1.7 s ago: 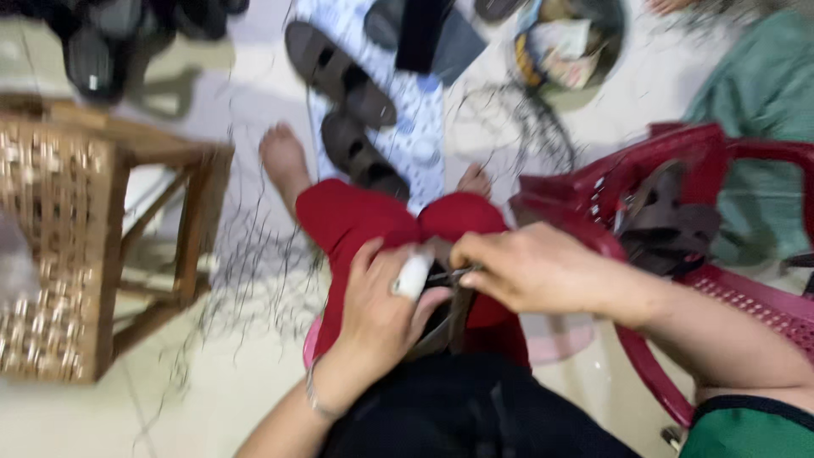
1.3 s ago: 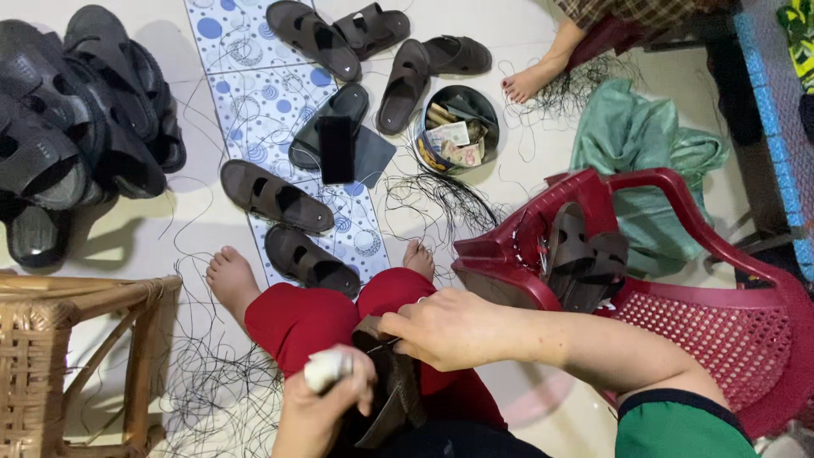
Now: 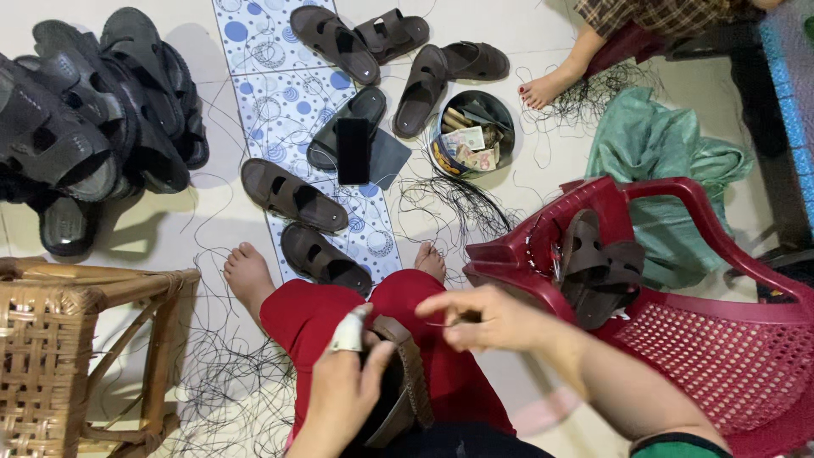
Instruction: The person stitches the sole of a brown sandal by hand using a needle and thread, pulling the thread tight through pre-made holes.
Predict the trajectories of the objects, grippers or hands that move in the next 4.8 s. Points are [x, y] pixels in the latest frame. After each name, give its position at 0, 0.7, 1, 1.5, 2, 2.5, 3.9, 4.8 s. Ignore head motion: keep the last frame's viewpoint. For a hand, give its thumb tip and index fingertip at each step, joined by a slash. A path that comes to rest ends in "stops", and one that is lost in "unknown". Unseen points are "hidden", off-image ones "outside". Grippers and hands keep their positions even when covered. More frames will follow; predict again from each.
brown sandal: [399, 379] [392, 374] [392, 373] [388, 373] [388, 373] [388, 373] [430, 342] [413, 353]
stitching awl needle: [460, 318] [463, 344] [452, 329] [435, 354] [613, 190] [454, 334] [489, 371] [510, 321]
black stitching thread: [430, 324] [411, 334] [409, 342] [369, 361] [423, 337] [326, 353] [422, 391] [364, 376]
left hand: [385, 346]/[367, 308] [378, 338]/[365, 314] [376, 334]/[369, 313] [341, 345]/[329, 323] [356, 405]/[335, 428] [155, 341]/[193, 331] [407, 402]/[397, 395] [325, 382]/[303, 354]
right hand: [447, 334]/[426, 314] [450, 302]/[448, 322] [432, 326]/[433, 336] [431, 364]/[405, 361] [584, 179]/[585, 162] [430, 340]/[431, 361] [463, 345]/[483, 316] [501, 323]/[492, 287]

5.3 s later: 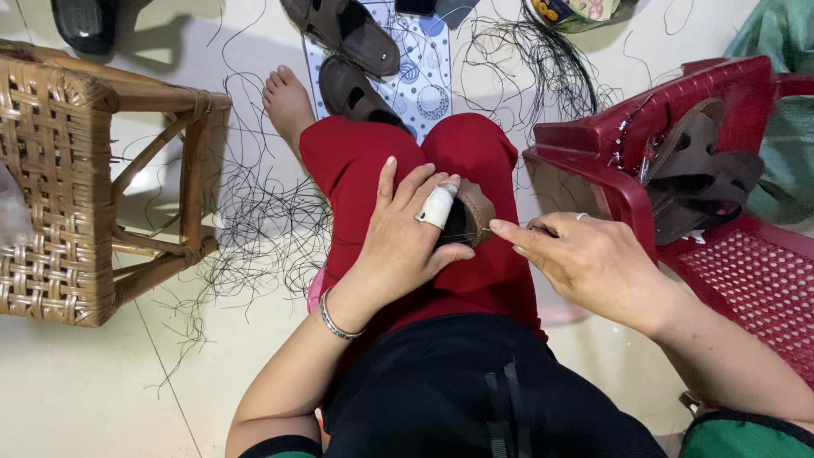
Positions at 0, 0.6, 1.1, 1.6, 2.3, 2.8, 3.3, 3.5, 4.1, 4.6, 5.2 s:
brown sandal: [466, 216] [460, 211] [456, 213] [461, 211] [456, 220] [455, 216] [455, 216] [455, 216] [452, 213] [448, 206] [448, 220]
stitching awl needle: [529, 229] [493, 223] [492, 228] [506, 225] [548, 259] [464, 254] [594, 176] [635, 151] [520, 239] [535, 239] [526, 215]
black stitching thread: [445, 242] [342, 246] [361, 251] [368, 245] [446, 250] [449, 255] [393, 221] [506, 228] [477, 234] [473, 243] [428, 226]
left hand: [472, 257]/[457, 179] [472, 252]/[455, 176] [463, 268]/[453, 266] [472, 247]/[472, 211] [423, 207]/[430, 190] [444, 266]/[444, 249] [264, 211]/[263, 202] [431, 261]/[424, 245] [451, 225]/[416, 250] [451, 239]/[448, 233] [393, 202]/[382, 174]
right hand: [525, 247]/[502, 233] [500, 234]/[487, 223] [492, 234]/[493, 221] [504, 234]/[488, 222] [534, 233]/[543, 270] [468, 251]/[473, 255] outside [633, 177]/[641, 157] [520, 196]/[520, 235] [491, 234]/[489, 221] [527, 233]/[490, 215]

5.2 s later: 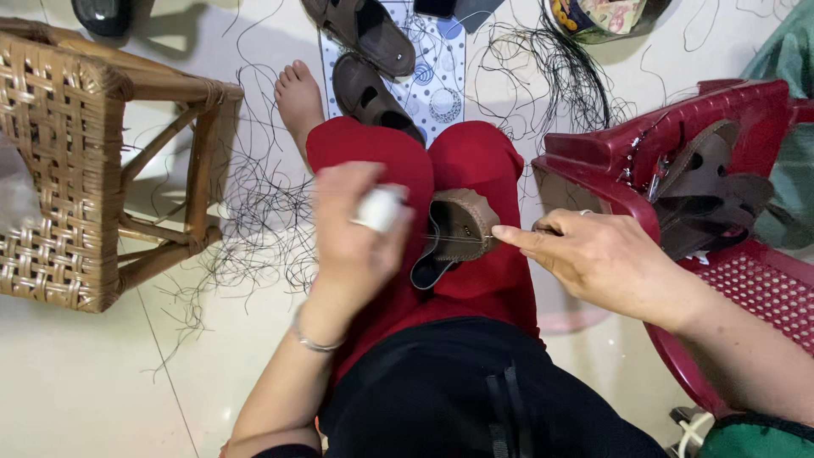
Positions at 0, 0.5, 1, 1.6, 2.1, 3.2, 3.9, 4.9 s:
brown sandal: [455, 232] [464, 218] [457, 226] [457, 226] [477, 231] [459, 233] [464, 230] [461, 235]
stitching awl needle: [534, 232] [510, 227] [501, 233] [499, 232] [582, 229] [637, 196] [534, 250] [556, 244]
black stitching thread: [435, 237] [357, 227] [423, 237] [489, 240] [527, 231] [397, 225] [449, 269] [446, 242]
left hand: [402, 211]/[392, 182] [487, 251]/[464, 186] [406, 236]/[390, 233] [483, 275]/[485, 266] [471, 238]/[471, 195] [344, 220]/[348, 216] [516, 329]/[497, 316] [405, 242]/[403, 247]
right hand: [534, 249]/[498, 229] [523, 237]/[500, 217] [501, 242]/[502, 226] [507, 237]/[508, 228] [622, 251]/[549, 215] [631, 168]/[618, 179] [504, 248]/[499, 220] [503, 253]/[501, 248]

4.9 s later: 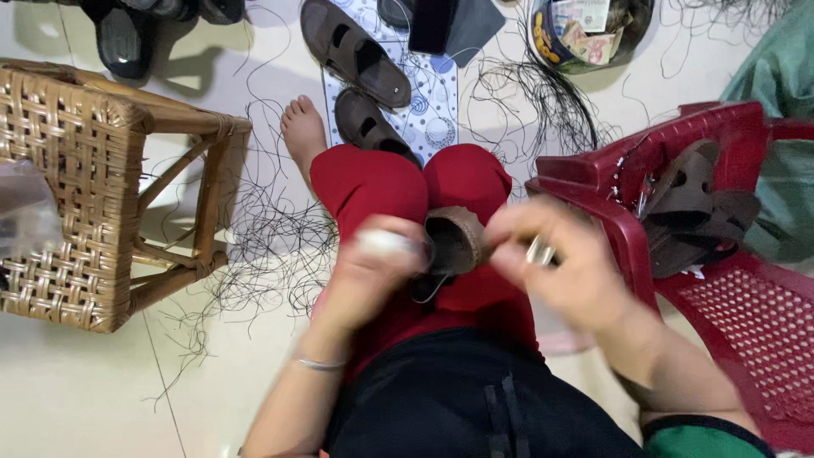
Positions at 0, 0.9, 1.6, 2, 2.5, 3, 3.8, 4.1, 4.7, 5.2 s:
brown sandal: [450, 246] [463, 229] [451, 233] [460, 234] [471, 241] [463, 241] [461, 247] [456, 251] stops
stitching awl needle: [537, 251] [522, 237] [495, 239] [493, 238] [554, 235] [559, 250] [532, 265] [542, 283] [784, 134] [543, 255]
black stitching thread: [439, 254] [358, 239] [362, 251] [371, 250] [505, 246] [497, 236] [488, 241] [477, 263] [509, 245] [388, 232]
left hand: [402, 257]/[399, 261] [484, 261]/[455, 208] [470, 282]/[457, 286] [464, 262]/[463, 246] [466, 245]/[456, 203] [451, 246]/[449, 220] [438, 246]/[443, 228] [425, 240]/[423, 221] [418, 296]/[387, 310] [237, 202]/[272, 187]
right hand: [489, 261]/[487, 257] [551, 258]/[496, 230] [490, 250]/[488, 232] [499, 252]/[488, 234] [530, 245]/[519, 246] [540, 231]/[538, 254] [528, 228]/[521, 246] [527, 259]/[516, 275] [751, 118]/[760, 96] [514, 252]/[500, 262]

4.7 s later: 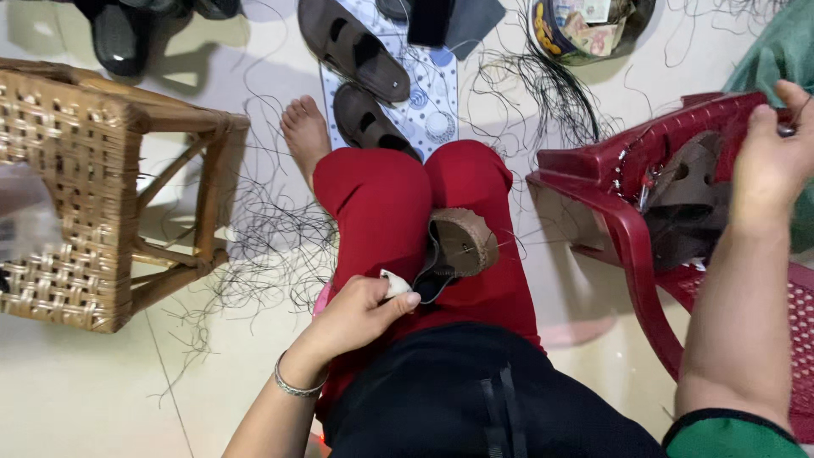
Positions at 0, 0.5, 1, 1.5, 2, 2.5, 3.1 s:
brown sandal: [455, 248] [455, 248] [455, 248] [451, 244] [442, 219] [448, 233] [466, 231]
stitching awl needle: [783, 127] [540, 253] [521, 235] [498, 246] [513, 280] [546, 271] [548, 265]
black stitching thread: [506, 242] [384, 231] [393, 237] [367, 237] [350, 260] [403, 265] [357, 254]
left hand: [415, 294]/[384, 309] [230, 202]/[265, 188] [330, 195]/[353, 186] [230, 233]/[237, 242] [463, 290]/[451, 270] [358, 256]/[332, 230] [491, 278]/[468, 216]
right hand: [751, 112]/[760, 89] [511, 250]/[498, 260] [516, 183]/[508, 219] [469, 256]/[463, 191] [489, 263]/[508, 226] [537, 284]/[514, 263] [580, 275]/[514, 255]

